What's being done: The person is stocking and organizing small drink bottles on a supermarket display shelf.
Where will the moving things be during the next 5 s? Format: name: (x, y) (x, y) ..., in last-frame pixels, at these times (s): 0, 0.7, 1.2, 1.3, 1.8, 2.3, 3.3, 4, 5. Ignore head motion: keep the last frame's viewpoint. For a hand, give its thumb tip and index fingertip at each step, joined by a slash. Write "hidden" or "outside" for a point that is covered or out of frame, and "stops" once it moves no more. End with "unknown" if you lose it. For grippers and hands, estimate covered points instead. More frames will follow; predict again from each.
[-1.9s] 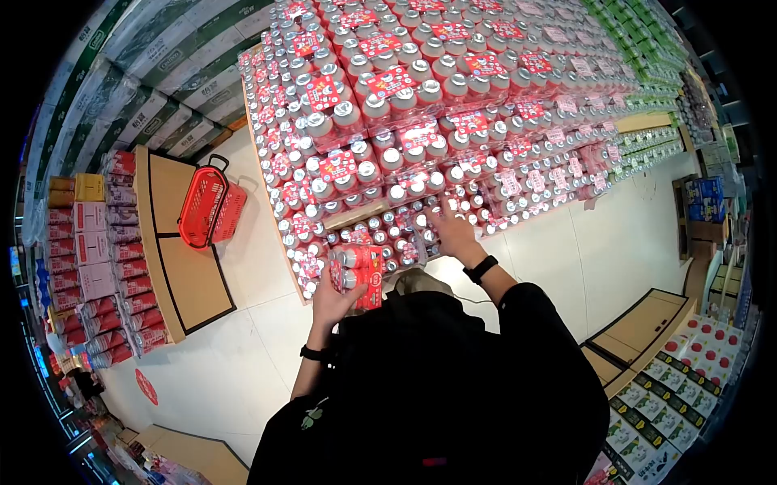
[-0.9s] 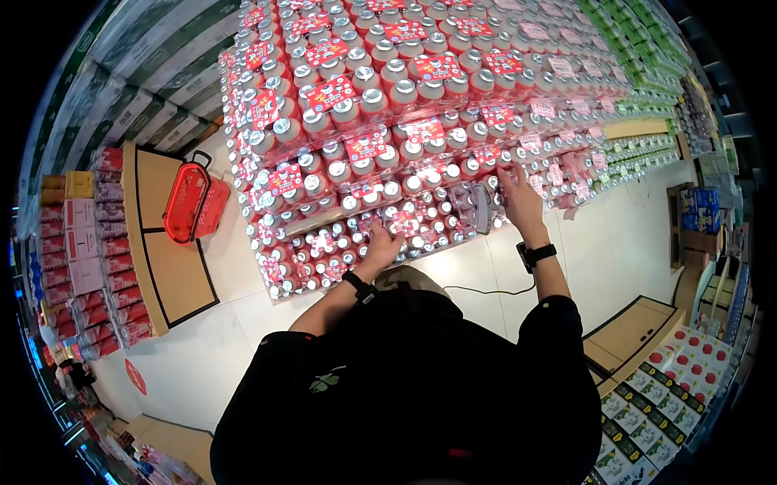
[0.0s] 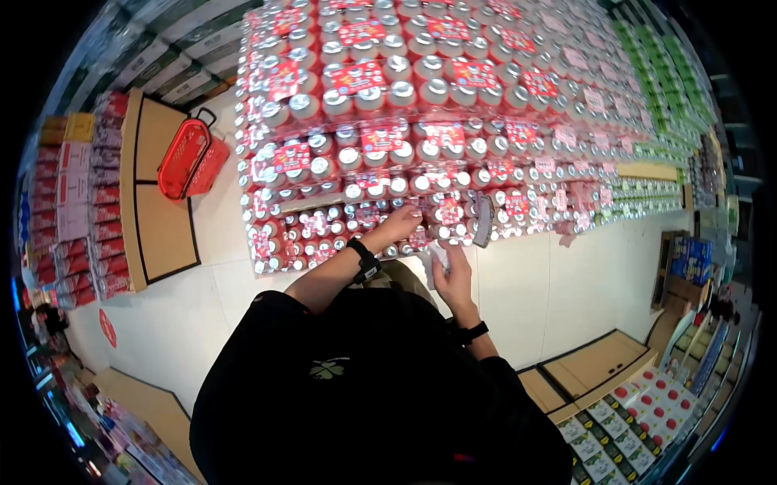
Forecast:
red six-pack of drink cans: hidden (261, 251) (372, 222) (402, 211) (408, 213) stops
red six-pack of drink cans: hidden hidden hidden hidden hidden hidden (130, 180) (190, 175) (126, 164)
white cleaning cloth: (439, 256) (306, 260) (396, 250) (418, 251) (383, 248) (247, 263) (151, 214) (196, 194) (151, 156)
left hand: (427, 212)/(420, 203) (288, 250)/(256, 238) (388, 229)/(367, 215) (410, 220)/(388, 208) (387, 211)/(389, 217) (245, 271)/(250, 263) (144, 199)/(148, 194) (197, 173)/(193, 180) (130, 166)/(134, 160)
right hand: (450, 253)/(454, 239) (312, 263)/(316, 248) (395, 251)/(403, 238) (416, 251)/(424, 239) (384, 256)/(394, 244) (253, 255)/(254, 254) (153, 193)/(149, 203) (198, 182)/(204, 192) (150, 143)/(155, 150)

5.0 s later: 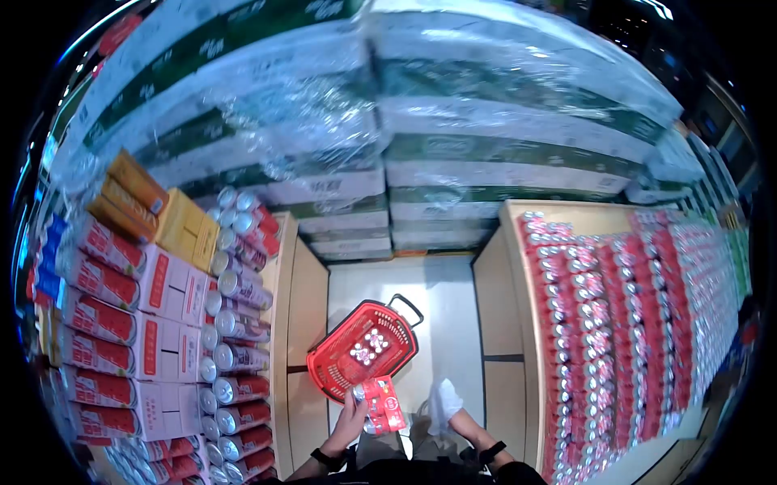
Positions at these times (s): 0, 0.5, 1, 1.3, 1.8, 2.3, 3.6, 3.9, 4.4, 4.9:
red six-pack of drink cans: (379, 405) (503, 480) outside outside outside (631, 465) hidden hidden hidden hidden
white cleaning cloth: (443, 405) (532, 430) outside outside outside (621, 478) outside outside outside (460, 441)
left hand: (369, 399)/(363, 384) (490, 468)/(497, 443) outside outside outside/(621, 478) (631, 458)/(622, 447) (611, 476)/(607, 470) outside outside (374, 393)/(368, 390)
right hand: (454, 390)/(431, 388) (543, 442)/(510, 424) outside outside outside (627, 477)/(621, 475) (627, 475)/(614, 476) outside outside (475, 425)/(459, 428)

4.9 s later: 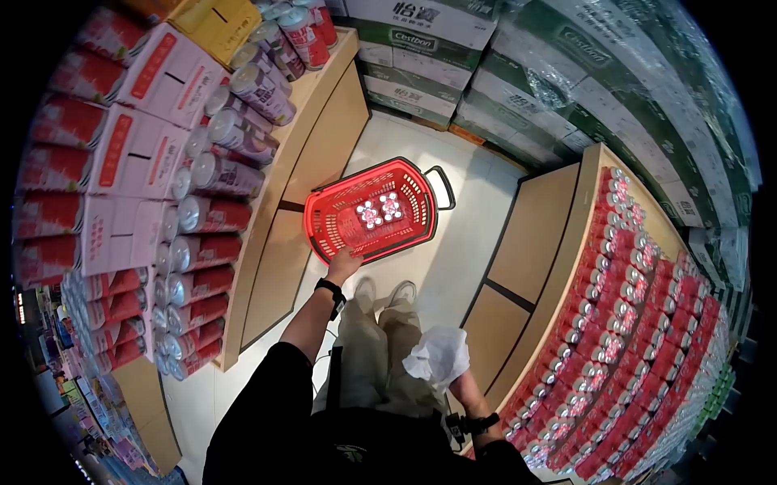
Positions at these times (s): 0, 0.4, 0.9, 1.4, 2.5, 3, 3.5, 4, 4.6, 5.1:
red six-pack of drink cans: (369, 215) (371, 212) (356, 218) (343, 248) outside outside (571, 448) (574, 449) hidden hidden
white cleaning cloth: (437, 356) (428, 345) (425, 336) (448, 316) outside (513, 484) outside outside (402, 467) (420, 381)
left hand: (367, 253)/(361, 248) (384, 209)/(373, 208) (369, 223)/(356, 213) (345, 271)/(339, 218) (446, 476)/(455, 447) outside/(545, 465) (564, 446)/(571, 423) (555, 456)/(556, 445) (358, 408)/(364, 399) (368, 300)/(369, 296)
right hand: (463, 347)/(443, 340) (441, 332)/(429, 334) (436, 325)/(426, 326) (463, 319)/(453, 303) outside (522, 484)/(517, 476) outside/(532, 481) (538, 484)/(534, 477) (437, 456)/(407, 453) (469, 359)/(432, 353)

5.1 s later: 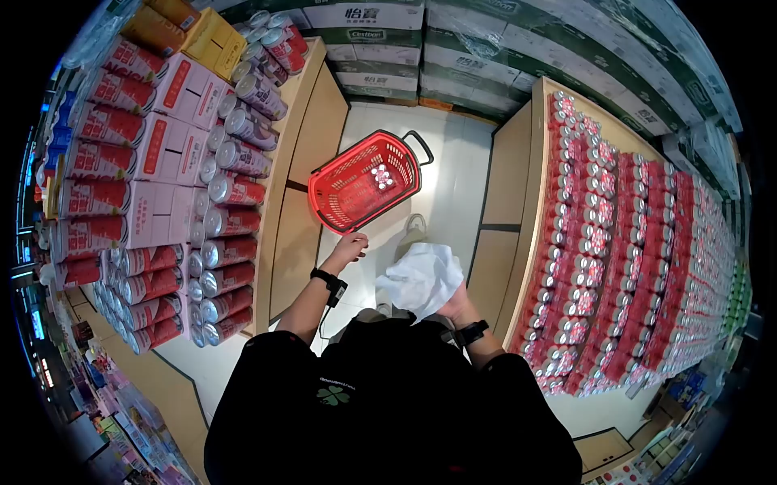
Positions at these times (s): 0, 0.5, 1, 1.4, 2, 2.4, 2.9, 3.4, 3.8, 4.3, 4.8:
red six-pack of drink cans: (382, 177) (382, 177) (380, 177) (359, 172) (436, 166) (524, 310) (517, 406) (466, 440) (522, 417) (577, 368) (578, 362)
white cleaning cloth: (420, 280) (444, 228) (454, 251) (439, 217) (458, 179) (555, 271) (559, 365) (471, 436) (508, 418) (568, 394) (569, 393)
left hand: (372, 240)/(372, 240) (383, 181)/(373, 182) (393, 174)/(376, 175) (371, 176)/(357, 162) (438, 165)/(439, 139) (528, 319)/(543, 263) (523, 408)/(535, 370) (468, 442)/(463, 414) (520, 419)/(525, 398) (577, 375)/(576, 348) (578, 370)/(567, 353)
right hand: (456, 254)/(424, 254) (462, 223)/(454, 220) (454, 250)/(447, 253) (442, 217)/(434, 218) (458, 183)/(443, 172) (549, 287)/(534, 268) (557, 376)/(540, 365) (482, 423)/(466, 420) (517, 417)/(511, 408) (575, 396)/(570, 389) (579, 391)/(575, 384)

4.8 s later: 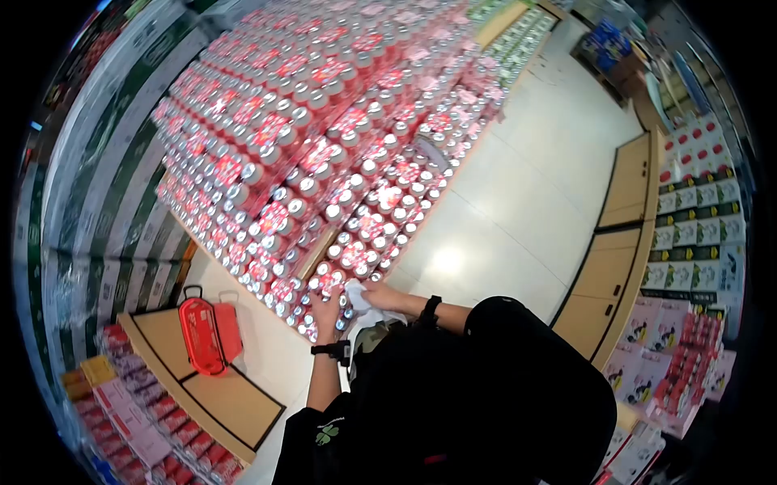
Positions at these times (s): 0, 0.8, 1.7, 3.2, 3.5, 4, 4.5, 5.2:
red six-pack of drink cans: (328, 284) (347, 304) stops
red six-pack of drink cans: hidden hidden hidden (716, 321) (725, 289) (603, 164) (527, 125) (470, 126)
white cleaning cloth: (364, 306) (417, 300) (570, 214) (642, 178) (636, 182) (562, 169) (529, 108) (474, 128)
left hand: (345, 283)/(328, 285) (419, 279)/(421, 277) (569, 191)/(567, 193) (644, 171)/(642, 172) (640, 174)/(634, 175) (563, 143)/(561, 157) (567, 140)/(546, 112) (527, 172)/(499, 127)
right hand: (368, 291)/(366, 289) (425, 287)/(424, 283) (588, 211)/(576, 211) (724, 312)/(728, 320) (729, 286)/(732, 290) (622, 143)/(611, 142) (528, 85)/(505, 104) (478, 93)/(454, 105)

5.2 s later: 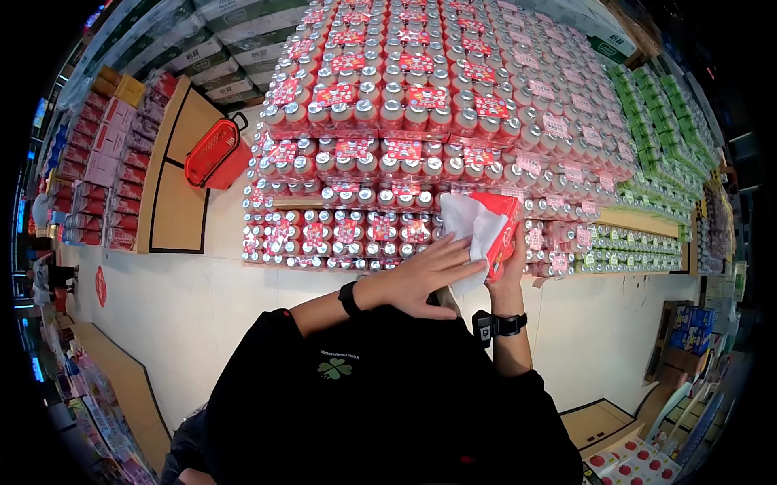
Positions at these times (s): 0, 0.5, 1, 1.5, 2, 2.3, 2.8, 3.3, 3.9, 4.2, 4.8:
red six-pack of drink cans: (488, 233) (404, 241) (392, 217) (350, 242) (267, 246) (261, 242) (267, 235) (267, 233) hidden hidden hidden
white cleaning cloth: (467, 233) (364, 220) (348, 261) hidden hidden hidden hidden hidden hidden hidden hidden
left hand: (459, 312)/(486, 258) (367, 275)/(387, 226) (360, 243)/(362, 242) (348, 263)/(337, 226) (270, 251)/(260, 233) (259, 247)/(254, 225) (261, 235)/(262, 229) (246, 220)/(250, 227) (354, 228)/(357, 225) (476, 313)/(475, 311) (571, 377)/(568, 374)
right hand: (523, 219)/(496, 205) (429, 225)/(414, 213) (397, 229)/(404, 194) (350, 241)/(364, 207) (269, 241)/(277, 215) (269, 233)/(274, 223) (290, 230)/(295, 225) (277, 248)/(280, 230) (372, 265)/(379, 251) (481, 332)/(486, 320) (588, 447)/(592, 446)

